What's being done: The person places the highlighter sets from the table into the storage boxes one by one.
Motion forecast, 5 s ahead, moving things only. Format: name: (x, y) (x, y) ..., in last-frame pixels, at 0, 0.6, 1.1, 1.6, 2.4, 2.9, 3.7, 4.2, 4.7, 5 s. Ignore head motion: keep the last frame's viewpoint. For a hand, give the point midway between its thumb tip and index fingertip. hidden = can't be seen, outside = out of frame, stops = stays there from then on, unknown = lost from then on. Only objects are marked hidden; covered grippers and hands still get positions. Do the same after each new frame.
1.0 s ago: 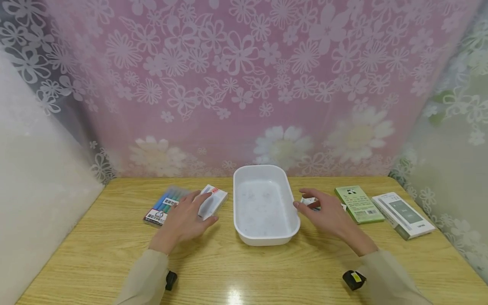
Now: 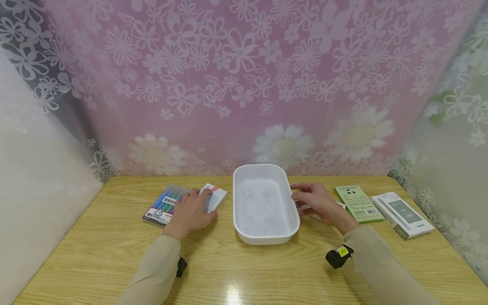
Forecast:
white highlighter box with red sticker: (213, 199) (216, 201) (213, 198) (221, 198) (245, 200) (256, 202) (268, 212) (270, 221) stops
left hand: (219, 200) (223, 204) (219, 201) (227, 202) (248, 205) (261, 208) (273, 216) (275, 222) stops

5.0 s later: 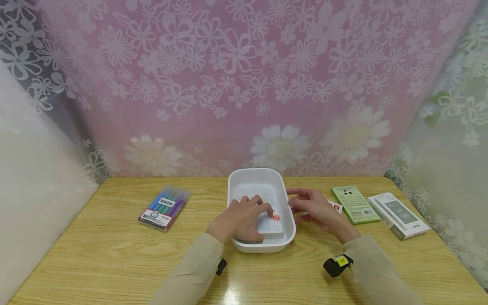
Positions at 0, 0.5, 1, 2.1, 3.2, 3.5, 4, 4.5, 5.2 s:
clear pack of colored highlighters: (165, 208) (165, 208) (165, 208) (165, 208) (165, 208) (165, 208) (172, 201) (175, 200) (179, 196)
left hand: (272, 226) (271, 226) (270, 217) (251, 205) (208, 198) (200, 197) (191, 199) (189, 197) (193, 194)

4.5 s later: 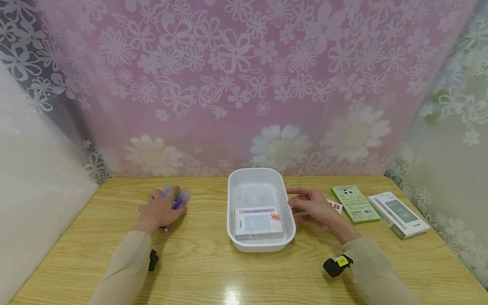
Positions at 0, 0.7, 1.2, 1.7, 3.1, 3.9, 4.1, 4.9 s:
clear pack of colored highlighters: (174, 200) (178, 196) (186, 188) (200, 181) (227, 173) (244, 170) (248, 169) (258, 174)
left hand: (189, 197) (193, 194) (201, 187) (213, 181) (241, 177) (259, 175) (263, 174) (271, 177)

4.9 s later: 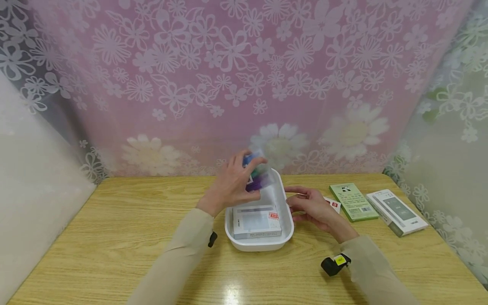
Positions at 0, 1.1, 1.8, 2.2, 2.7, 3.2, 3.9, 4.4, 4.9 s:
clear pack of colored highlighters: (255, 173) (262, 185) (263, 191) (263, 194) (261, 196) (253, 198) stops
left hand: (269, 176) (276, 188) (276, 195) (274, 197) (270, 198) (243, 185) (230, 196) (232, 200) (231, 199)

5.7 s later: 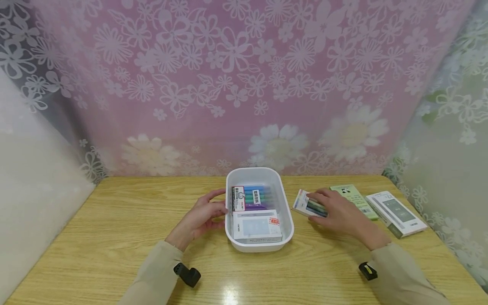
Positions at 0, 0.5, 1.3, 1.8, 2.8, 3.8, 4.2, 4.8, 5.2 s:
white windowed box of pastel highlighters: (314, 206) (315, 206) (314, 211) (314, 203) (302, 198) (267, 203) (260, 210) (256, 222) (256, 222)
right hand: (313, 207) (315, 210) (314, 212) (315, 205) (303, 201) (270, 209) (262, 216) (260, 226) (260, 227)

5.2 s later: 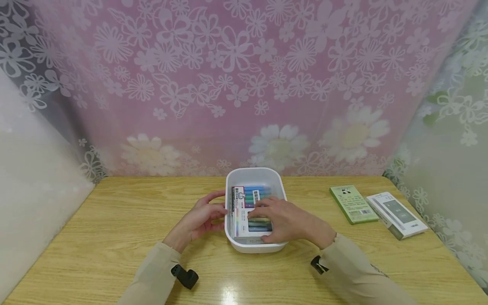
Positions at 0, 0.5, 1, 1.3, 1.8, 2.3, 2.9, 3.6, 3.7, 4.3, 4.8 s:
green highlighter box: (354, 204) (354, 204) (354, 204) (354, 204) (354, 204) (354, 204) (354, 204) (344, 198) (343, 199) (339, 204) (338, 208)
right hand: (260, 228) (262, 225) (271, 203) (282, 199) (301, 196) (316, 197) (330, 200) (337, 206) (336, 208) (340, 213) (338, 216)

